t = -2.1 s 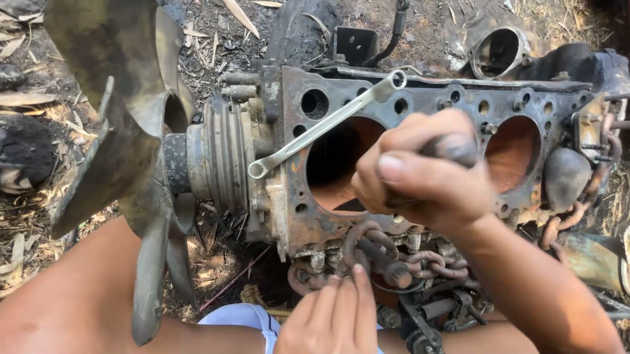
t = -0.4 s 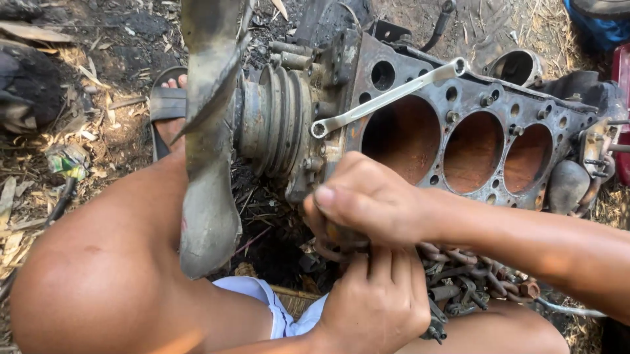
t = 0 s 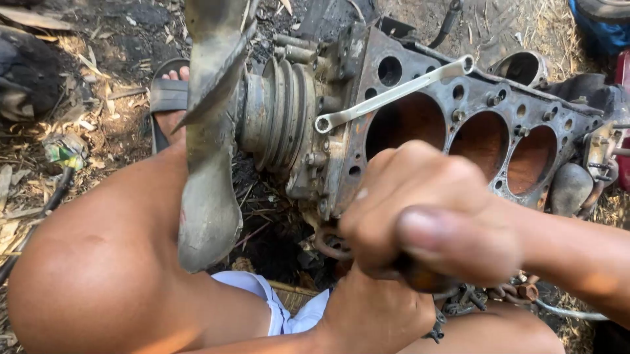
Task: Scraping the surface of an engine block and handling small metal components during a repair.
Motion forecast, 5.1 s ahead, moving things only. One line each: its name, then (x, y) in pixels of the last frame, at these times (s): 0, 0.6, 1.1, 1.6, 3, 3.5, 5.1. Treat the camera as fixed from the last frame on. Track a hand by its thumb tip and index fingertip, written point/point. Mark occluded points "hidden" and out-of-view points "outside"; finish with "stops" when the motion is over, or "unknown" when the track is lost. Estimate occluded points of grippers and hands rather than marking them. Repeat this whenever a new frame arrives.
blue-bladed scraper with wooden handle: (413, 267) (548, 131) (556, 263) (566, 303) outside outside hidden
left hand: (430, 247)/(426, 211) (381, 247)/(393, 211) (378, 224)/(400, 165) (429, 190)/(411, 184) (361, 160)/(363, 156) (397, 167)/(384, 140) (319, 182)/(304, 190)
right hand: (406, 227)/(426, 276) outside/(542, 131) outside/(604, 269) (593, 295)/(579, 309) outside outside (277, 304)/(269, 287)

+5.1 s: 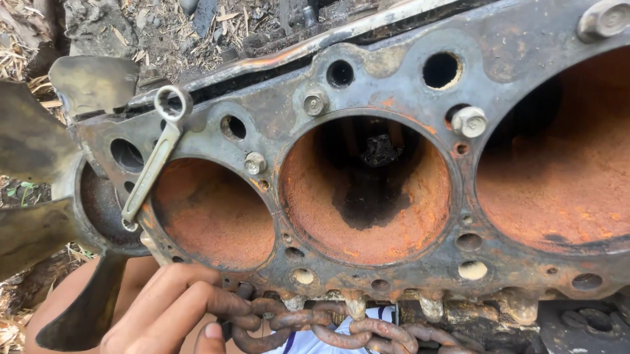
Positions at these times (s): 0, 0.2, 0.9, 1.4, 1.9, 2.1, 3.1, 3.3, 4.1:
left hand: (228, 322)/(235, 319) (215, 325)/(236, 311) (310, 299)/(290, 289) (289, 317)/(267, 307) outside outside (205, 341)/outside (205, 328)/outside (308, 294)/(286, 313)
right hand: (393, 353)/(383, 329) (291, 301)/(287, 289) unknown

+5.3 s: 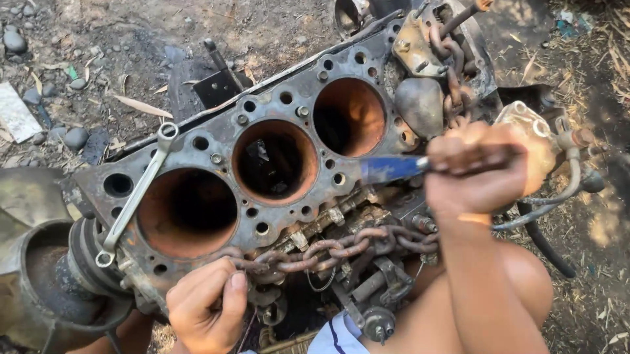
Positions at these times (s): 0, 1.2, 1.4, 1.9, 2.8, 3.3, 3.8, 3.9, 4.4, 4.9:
blue-bladed scraper with wooden handle: (433, 164) (377, 211) (349, 237) (332, 239) (321, 241) (321, 225) (325, 209) (324, 215) (346, 224) (333, 227)
left hand: (241, 278)/(234, 303) (250, 272)/(254, 281) (247, 270)/(249, 304) (247, 271)/(241, 311) (253, 271)/(248, 295) (256, 272)/(245, 299) (255, 276)/(238, 305) (253, 274)/(238, 301) (202, 297)/(249, 288) (205, 306)/(246, 286)
right hand: (489, 133)/(487, 168) (432, 177)/(427, 205) (387, 195)/(390, 230) (378, 191)/(382, 227) (363, 201)/(372, 231) (355, 175)/(367, 211) (363, 157)/(374, 195) (363, 168)/(375, 207) (417, 176)/(411, 214) (385, 174)/(381, 210)

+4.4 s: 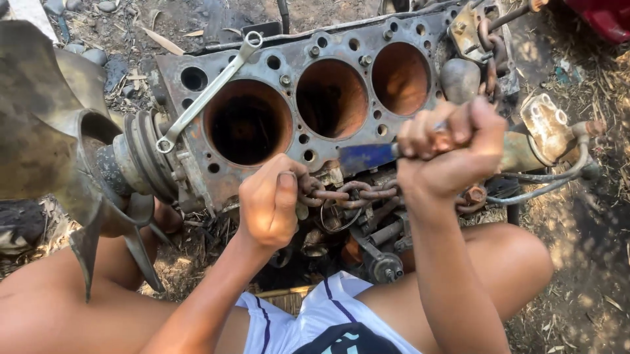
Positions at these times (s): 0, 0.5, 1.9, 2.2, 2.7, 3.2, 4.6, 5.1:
blue-bladed scraper with wooden handle: (399, 150) (388, 150) (381, 144) (368, 151) (367, 148) (622, 206) outside (496, 120)
left hand: (281, 170)/(306, 187) (289, 174)/(309, 181) (300, 175)/(309, 179) (301, 176)/(310, 182) (299, 177)/(309, 180) (284, 171)/(300, 181) (278, 175)/(297, 184) (264, 187)/(281, 198)
right hand: (481, 106)/(463, 145) (455, 100)/(437, 139) (461, 87)/(455, 128) (428, 99)/(426, 138) (431, 101)/(431, 137) outside outside (579, 100)/(560, 128)

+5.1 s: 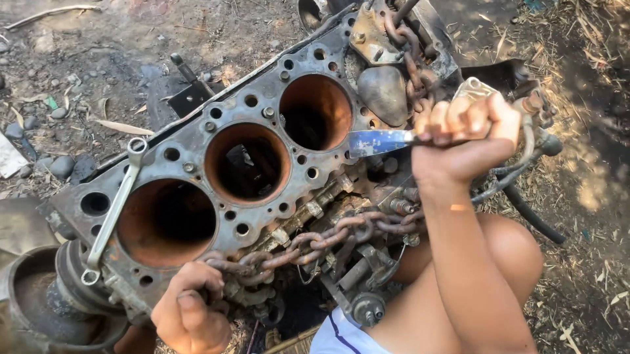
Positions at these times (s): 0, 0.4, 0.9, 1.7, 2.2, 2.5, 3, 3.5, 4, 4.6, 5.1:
blue-bladed scraper with wooden handle: (418, 138) (397, 133) (368, 166) (337, 167) (346, 181) (365, 210) (353, 229) (312, 244) (234, 261) (243, 221) (295, 177)
left hand: (181, 294)/(219, 284) (189, 295)/(222, 282) (196, 290)/(223, 284) (200, 279)/(221, 277) (206, 278)/(222, 280) (182, 281)/(217, 280) (65, 282)/(105, 264) (213, 287)/(224, 279) (219, 300)/(216, 280) (224, 297)/(225, 281) (244, 279)/(241, 267)
right hand: (496, 97)/(482, 135) (460, 83)/(453, 121) (373, 162)/(383, 134) (306, 157)/(312, 169) (349, 172)/(352, 181) (360, 213)/(376, 232) (351, 225)/(374, 243) (340, 249)/(330, 255) (229, 272)/(236, 279) (225, 223)/(253, 231) (274, 188)/(272, 192)

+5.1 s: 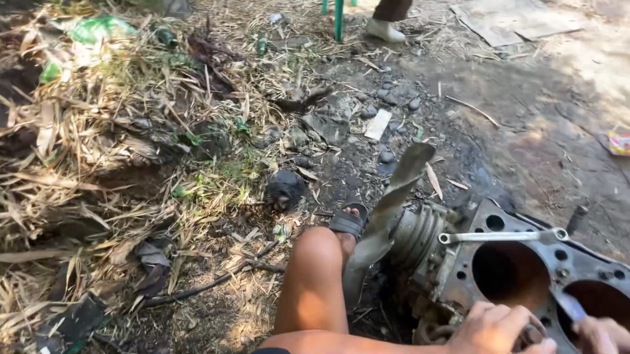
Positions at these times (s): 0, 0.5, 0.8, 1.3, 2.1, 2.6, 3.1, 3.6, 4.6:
blue-bladed scraper with wooden handle: (589, 329) outside outside (609, 341) outside outside (430, 197) (429, 191) (439, 170)
left hand: (547, 346)/(527, 333) outside/(528, 343) (552, 351)/(539, 339) outside/(539, 337) (508, 319)/(521, 302) outside (441, 206)/(445, 176) (435, 206)/(438, 186) (443, 182)/(436, 174)
right hand: (554, 313)/(544, 312) outside (579, 353)/outside (585, 332)/(592, 350) outside outside outside outside outside

